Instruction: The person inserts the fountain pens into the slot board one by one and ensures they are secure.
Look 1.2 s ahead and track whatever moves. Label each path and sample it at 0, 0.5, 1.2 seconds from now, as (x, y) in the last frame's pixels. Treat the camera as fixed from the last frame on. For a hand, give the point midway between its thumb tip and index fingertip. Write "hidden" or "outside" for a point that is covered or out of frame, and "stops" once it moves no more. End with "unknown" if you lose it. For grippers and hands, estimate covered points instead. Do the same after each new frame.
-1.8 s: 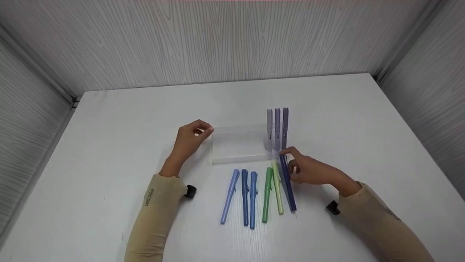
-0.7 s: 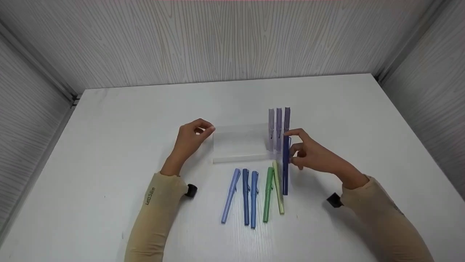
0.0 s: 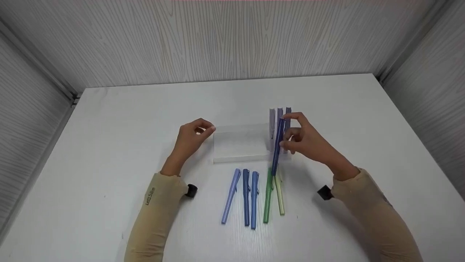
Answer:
navy blue fountain pen: (278, 147) (269, 138) (269, 130)
right hand: (278, 127) (270, 121) (269, 114)

